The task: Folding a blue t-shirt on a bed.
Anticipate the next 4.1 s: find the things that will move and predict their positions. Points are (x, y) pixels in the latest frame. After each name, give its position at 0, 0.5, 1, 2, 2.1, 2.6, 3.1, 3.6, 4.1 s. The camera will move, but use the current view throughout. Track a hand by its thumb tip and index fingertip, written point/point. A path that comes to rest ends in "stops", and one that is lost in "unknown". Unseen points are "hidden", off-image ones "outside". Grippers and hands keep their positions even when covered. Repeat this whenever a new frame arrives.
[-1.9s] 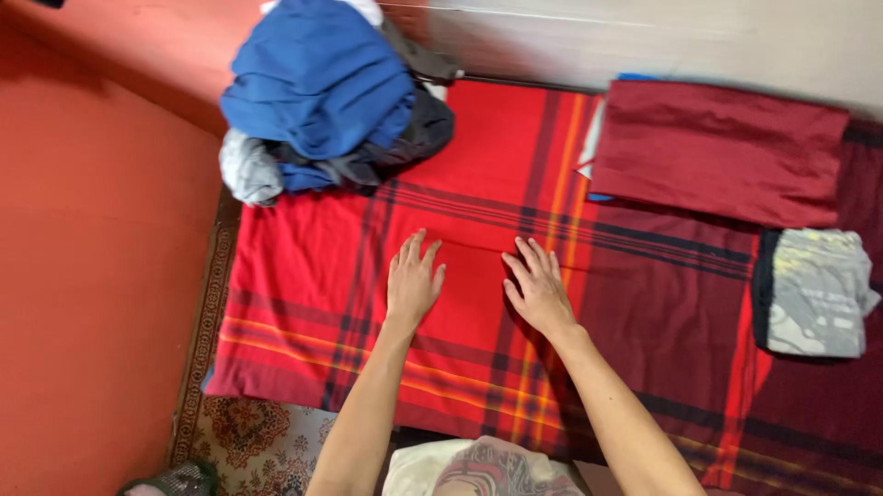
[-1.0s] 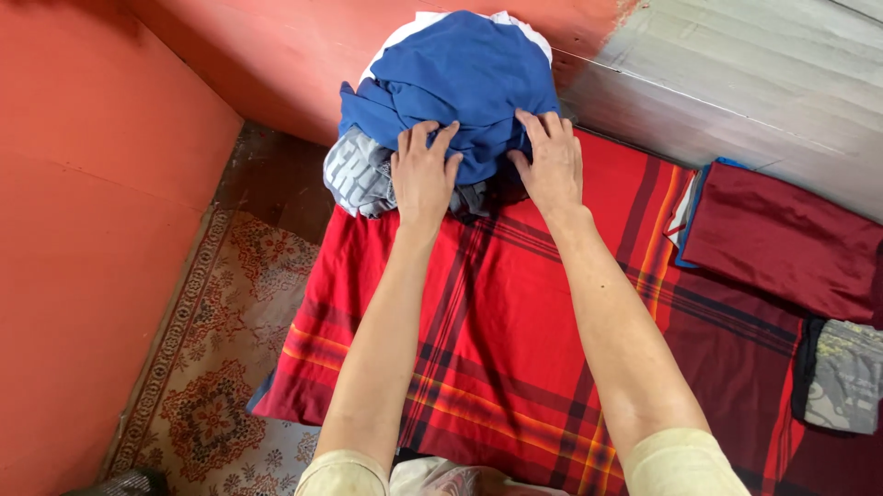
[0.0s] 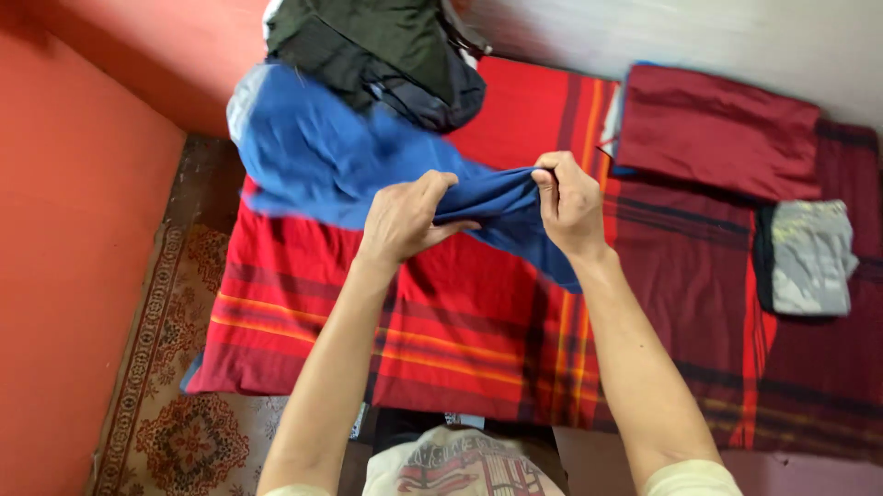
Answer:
blue t-shirt with chest print: (379, 163) (563, 259) (607, 301) (543, 262) (544, 264) (543, 222) (558, 225) (537, 243) (523, 236)
left hand: (449, 212)/(450, 179) (461, 231)/(487, 206) (500, 227)/(502, 211) (424, 248)/(410, 225) (413, 239)/(406, 220) (479, 280)/(465, 238) (412, 258)/(426, 247) (346, 294)/(362, 277) (368, 247)/(332, 230)
right hand: (543, 161)/(548, 165) (647, 276)/(652, 241) (833, 256)/(811, 249) (677, 272)/(685, 270) (711, 254)/(712, 257) (602, 270)/(614, 254) (703, 319)/(692, 299) (702, 372)/(674, 354) (646, 290)/(688, 267)

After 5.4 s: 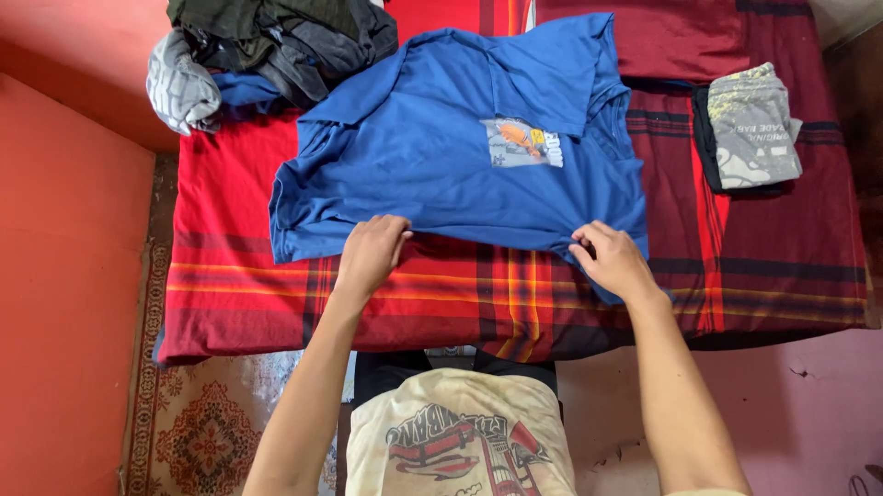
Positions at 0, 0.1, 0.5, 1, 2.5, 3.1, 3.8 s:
left hand: (410, 233)/(406, 228) (399, 236)/(395, 231) (405, 226)/(403, 216) (454, 239)/(441, 186) (382, 128)/(353, 91) (387, 75)/(366, 19) (364, 207)/(336, 175)
right hand: (573, 245)/(577, 237) (572, 255)/(575, 247) (590, 210)/(594, 197) (633, 180)/(644, 157) (558, 146)/(577, 120) (579, 50)/(585, 53) (494, 208)/(502, 169)

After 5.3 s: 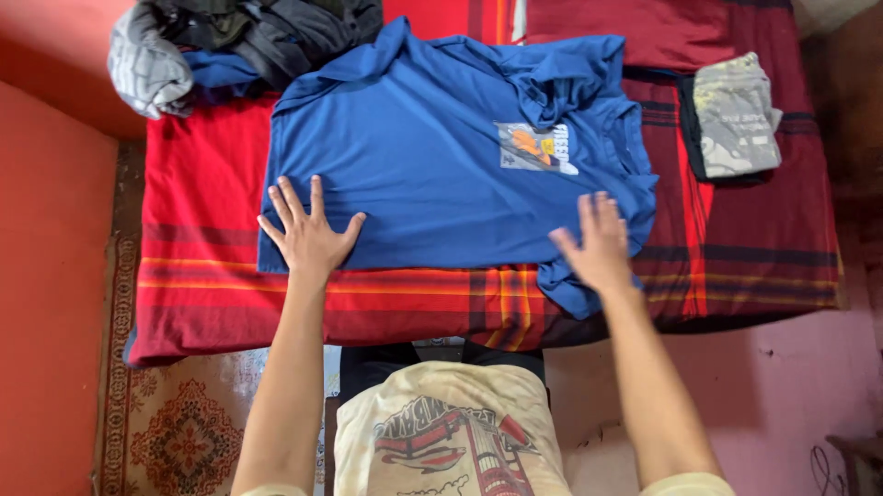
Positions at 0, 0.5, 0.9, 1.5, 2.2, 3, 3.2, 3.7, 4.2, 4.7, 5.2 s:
blue t-shirt with chest print: (453, 157) (452, 151) (457, 152) (461, 151) (463, 148) (467, 145) (467, 148) (460, 152) stops
left hand: (362, 216)/(312, 176) (484, 224)/(479, 189) (483, 228)/(477, 191) (566, 262)/(576, 220) (560, 227)/(550, 225) (550, 235)/(547, 212) (562, 202)/(547, 184) (566, 186)/(570, 163) (570, 242)/(566, 196) (517, 276)/(513, 252) (524, 273)/(523, 253)
right hand: (554, 233)/(587, 194) (613, 267)/(632, 237) (655, 256)/(644, 254) (619, 221)/(616, 195) (640, 232)/(646, 228) (639, 229)/(645, 215) (619, 202)/(631, 187) (639, 192)/(643, 182) (647, 193)/(662, 186) (604, 228)/(633, 211) (620, 247)/(639, 220)

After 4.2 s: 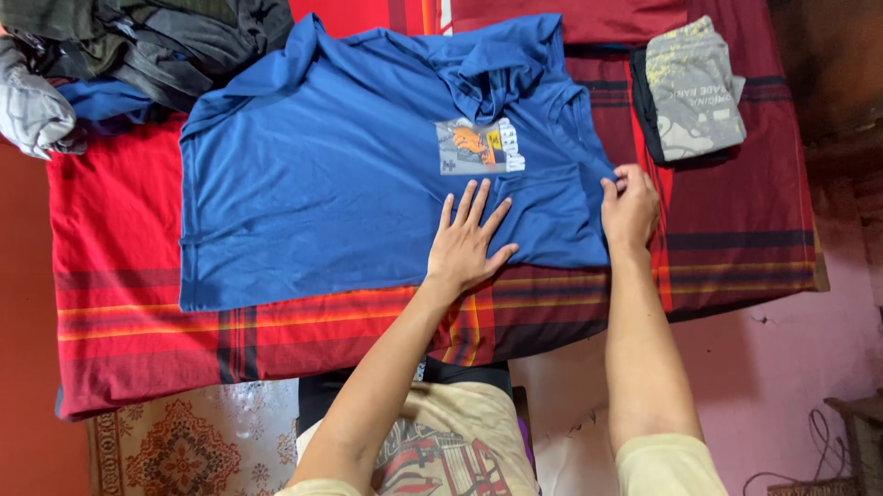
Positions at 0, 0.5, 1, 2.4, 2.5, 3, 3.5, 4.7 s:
left hand: (516, 246)/(508, 197) (457, 292)/(451, 266) (466, 286)/(464, 265) (391, 248)/(378, 208) (392, 251)/(364, 204) (250, 224)/(204, 199) (275, 188)/(253, 160) (339, 220)/(318, 184)
right hand: (604, 180)/(618, 173) (555, 227)/(584, 206) (571, 247)/(590, 216) (435, 217)/(431, 186) (428, 219)/(430, 181) (429, 223)/(433, 182) (428, 223)/(435, 181) (469, 212)/(469, 185)

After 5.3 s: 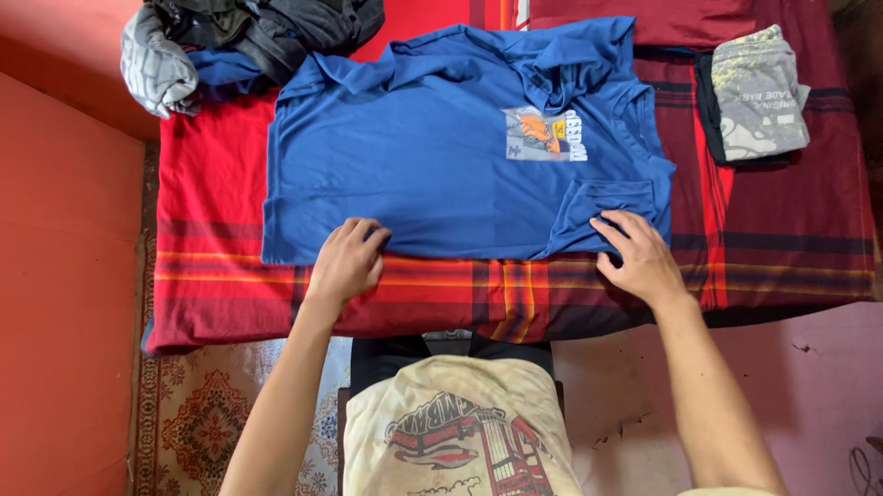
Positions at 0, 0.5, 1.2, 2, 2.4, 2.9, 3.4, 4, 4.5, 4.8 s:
blue t-shirt with chest print: (466, 152) (461, 154) (470, 141) (466, 154) (468, 152) (466, 146) (478, 137) (480, 139) (469, 132) (465, 135)
left hand: (380, 257)/(387, 235) (340, 245)/(357, 221) (311, 184)/(323, 177) (472, 166)/(464, 124) (476, 166)/(461, 119) (475, 165)/(459, 121) (482, 154)/(465, 148) (339, 150)/(326, 143) (322, 176)/(301, 157) (285, 168)/(268, 173)
right hand: (605, 253)/(595, 220) (626, 241)/(597, 216) (672, 213)/(645, 200) (666, 144)/(677, 145) (653, 107)/(668, 106) (645, 90)/(658, 75) (620, 168)/(625, 158) (627, 165)/(639, 152) (544, 214)/(544, 192) (568, 211)/(556, 193)

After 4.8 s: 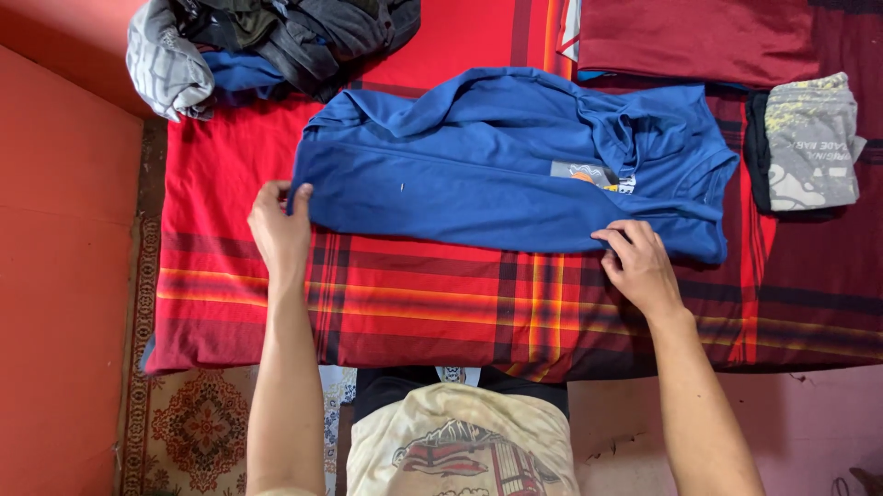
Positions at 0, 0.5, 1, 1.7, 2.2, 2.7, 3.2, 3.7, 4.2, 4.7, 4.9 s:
blue t-shirt with chest print: (510, 168) (512, 172) (514, 194) (513, 203) (511, 197) (516, 199) (505, 187) (502, 180) (502, 184) (500, 190) (499, 194)
left hand: (314, 187)/(295, 191) (335, 228)/(347, 200) (314, 266)/(333, 246) (359, 207)/(351, 199) (401, 230)/(393, 227) (319, 188)/(315, 185) (383, 186)/(385, 166) (393, 154)/(385, 126) (390, 135)/(379, 104) (476, 181)/(475, 148) (512, 191)/(506, 152)
right hand: (610, 254)/(600, 236) (664, 256)/(647, 221) (685, 276)/(655, 252) (547, 238)/(538, 222) (548, 236)/(538, 219) (523, 218)/(521, 208) (435, 114)/(418, 66) (444, 162)/(430, 136) (444, 162)/(429, 138) (617, 198)/(620, 153) (657, 161)/(659, 152)

